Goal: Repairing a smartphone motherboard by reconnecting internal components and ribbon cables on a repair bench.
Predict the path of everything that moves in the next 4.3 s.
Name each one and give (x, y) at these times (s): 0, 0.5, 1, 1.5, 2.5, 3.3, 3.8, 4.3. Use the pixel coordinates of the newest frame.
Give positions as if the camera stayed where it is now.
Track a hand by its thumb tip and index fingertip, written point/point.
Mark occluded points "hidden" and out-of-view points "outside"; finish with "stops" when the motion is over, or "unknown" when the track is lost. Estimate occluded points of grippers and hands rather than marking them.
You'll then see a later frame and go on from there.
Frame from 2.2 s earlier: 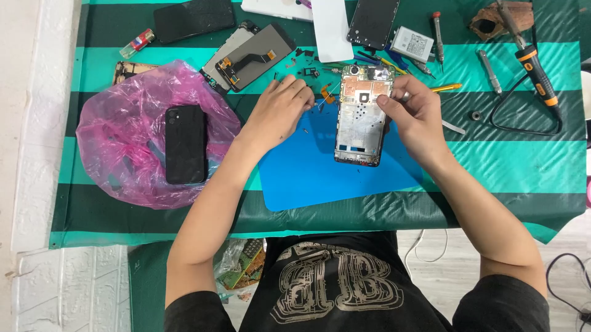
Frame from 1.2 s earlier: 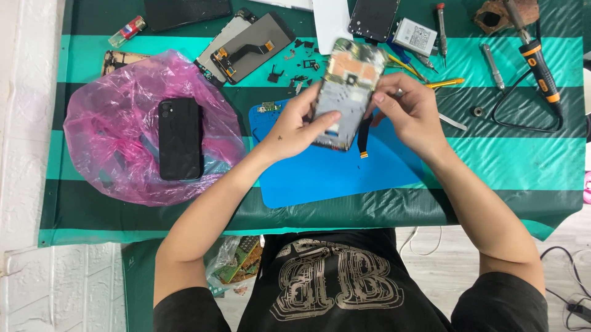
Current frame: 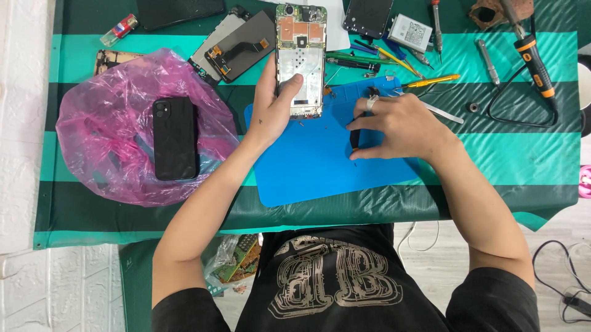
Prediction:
opened phone frame with motherboard: (300, 61) (298, 62) (309, 70) (305, 63) (333, 86) (345, 111) (338, 106) (325, 87)
black ribbon cable: (356, 135) (361, 106) (371, 50) (390, 65) (365, 95) stops
left hand: (299, 75)/(292, 45) (298, 75)/(293, 48) (317, 87)/(306, 60) (308, 84)/(299, 54) (330, 110)/(331, 78) (328, 107)/(335, 92) (322, 94)/(330, 91) (306, 81)/(315, 73)
right hand: (349, 160)/(350, 130) (360, 123)/(356, 121) (397, 70)/(402, 51) (379, 85)/(372, 78) (376, 94)/(373, 84) (368, 102)/(382, 91) (399, 83)/(385, 83) (348, 134)/(352, 125)

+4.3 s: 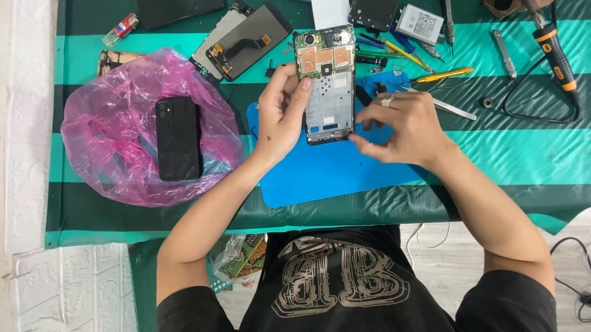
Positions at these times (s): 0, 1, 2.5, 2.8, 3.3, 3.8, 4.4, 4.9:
opened phone frame with motherboard: (326, 85) (324, 83) (343, 154) (334, 156) (334, 156) (331, 142) stops
black precision screwdriver: (371, 60) (371, 60) (371, 60) (369, 58) (422, 67) (389, 89) (381, 94) (382, 97)
left hand: (306, 79)/(316, 71) (302, 83)/(309, 66) (351, 182)/(364, 127) (322, 104)/(321, 97) (343, 157)/(342, 122) (336, 167)/(347, 114) (339, 164)/(349, 107) (337, 165)/(345, 109)
right hand: (351, 133)/(355, 124) (380, 117)/(360, 118) (374, 69)/(377, 63) (377, 66)/(380, 54) (423, 59)/(459, 31) (370, 113)/(371, 90) (364, 108)/(394, 78) (366, 106)/(391, 78)

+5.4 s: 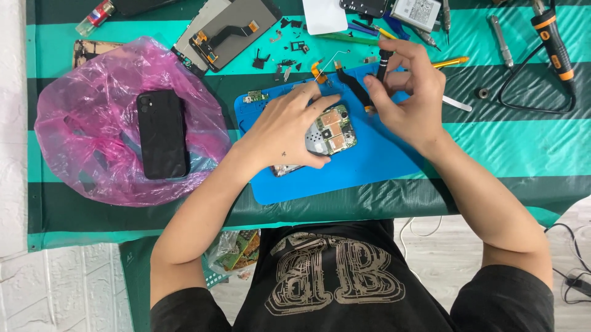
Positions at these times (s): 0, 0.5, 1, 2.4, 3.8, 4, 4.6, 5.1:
opened phone frame with motherboard: (320, 136) (316, 130) (297, 100) (332, 122) (335, 124) stops
black precision screwdriver: (382, 68) (383, 78) (369, 102) hidden hidden hidden hidden hidden
metal tweezers: (454, 102) (454, 102) (413, 86) (360, 94) (357, 102) (359, 103) (361, 107) (355, 108)
left hand: (327, 162)/(338, 96) (329, 158)/(335, 91) (319, 92)/(294, 49) (332, 117)/(324, 76) (339, 125)/(337, 77) (340, 123)/(336, 75) (340, 132)/(334, 82) (336, 134)/(334, 82)
right hand: (368, 75)/(385, 46) (370, 82)/(372, 59) (393, 73)/(390, 67) (360, 95)/(354, 84) (362, 101)/(352, 95) (360, 100)/(353, 91) (365, 106)/(357, 99) (364, 107)/(349, 98)

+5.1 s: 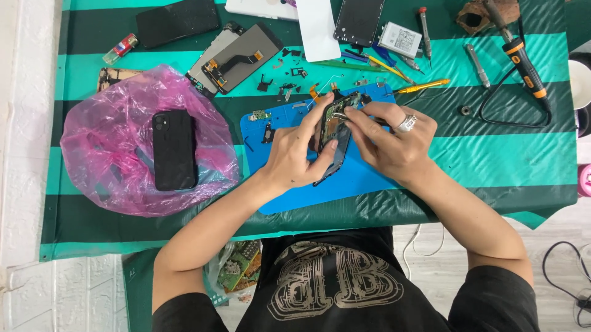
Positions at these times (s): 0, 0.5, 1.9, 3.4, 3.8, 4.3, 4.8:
opened phone frame with motherboard: (333, 137) (334, 136) (334, 137) (332, 129) (329, 130) (328, 127) (316, 135)
metal tweezers: (346, 116) (345, 117) (347, 118) (361, 114) (367, 113) (360, 113) (360, 116)
left hand: (333, 144)/(330, 98) (330, 140)/(331, 94) (330, 141)/(333, 97) (322, 131)/(321, 90) (312, 131)/(331, 103) (310, 128)/(340, 113) (327, 113)/(322, 114)
right hand: (355, 118)/(343, 110) (352, 117)/(344, 114) (353, 117)/(347, 113) (357, 113)/(354, 108) stops

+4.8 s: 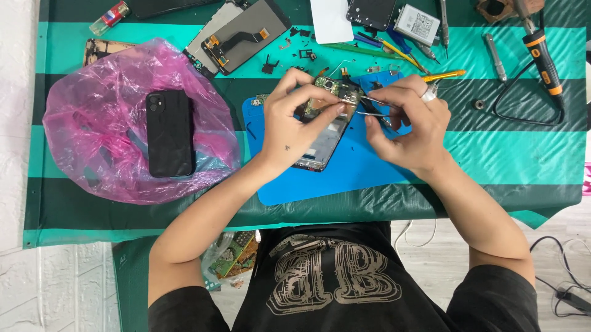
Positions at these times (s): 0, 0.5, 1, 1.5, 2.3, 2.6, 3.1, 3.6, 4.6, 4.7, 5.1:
opened phone frame with motherboard: (328, 125) (336, 122) (338, 129) (342, 124) (341, 123) (339, 125) (337, 124) (332, 124) (320, 127) (319, 125) (304, 108)
metal tweezers: (376, 107) (385, 135) (395, 129) (395, 132) (401, 138) (398, 127) (405, 123) (401, 120) (424, 110) (425, 110) (401, 124)
thin white antenna wire: hidden hidden hidden hidden hidden hidden (367, 106) (363, 108) (398, 97) (395, 96) (362, 103)
left hand: (341, 102)/(337, 103) (350, 120)/(326, 113) (350, 127)/(343, 119) (347, 123)/(347, 119) (344, 122)/(345, 121) (343, 120)/(344, 119) (338, 119)/(352, 113) (330, 118)/(353, 107) (323, 116)/(338, 98) (323, 113)/(338, 94) (304, 91)/(305, 60)
right hand: (366, 112)/(371, 94) (357, 105)/(355, 106) (355, 105)/(364, 107) (362, 105)/(372, 111) (367, 109)/(373, 117) (360, 103)/(368, 102) (368, 100)/(372, 105) (365, 106)/(372, 112) (391, 93)/(396, 94) (391, 94)/(397, 96) (372, 101)/(373, 104)

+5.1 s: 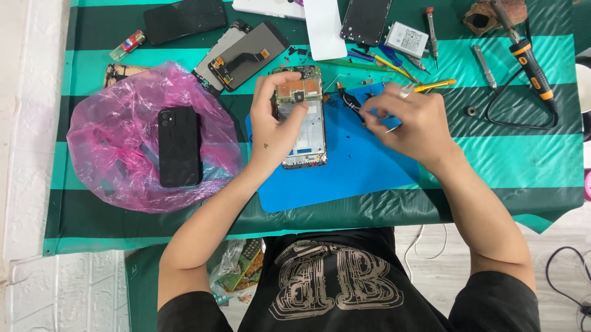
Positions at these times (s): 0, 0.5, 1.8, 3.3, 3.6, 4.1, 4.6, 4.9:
opened phone frame with motherboard: (301, 118) (306, 117) (297, 123) (301, 164) (301, 164) (305, 162) (328, 161) (330, 158)
metal tweezers: (392, 129) (374, 138) (382, 109) (382, 103) stops
thin white antenna wire: (356, 112) (347, 126) stops
left hand: (301, 102)/(300, 74) (309, 107)/(291, 70) (307, 113)/(302, 60) (292, 194)/(312, 148) (292, 194)/(312, 148) (298, 192)/(316, 145) (331, 183)/(345, 140) (336, 177)/(346, 134)
right hand: (364, 110)/(366, 112) (366, 141)/(356, 128) (378, 112)/(374, 100) (330, 136)/(333, 134) (327, 131)/(333, 133) (339, 114)/(341, 111) (427, 70)/(434, 65) (355, 117)/(362, 103)

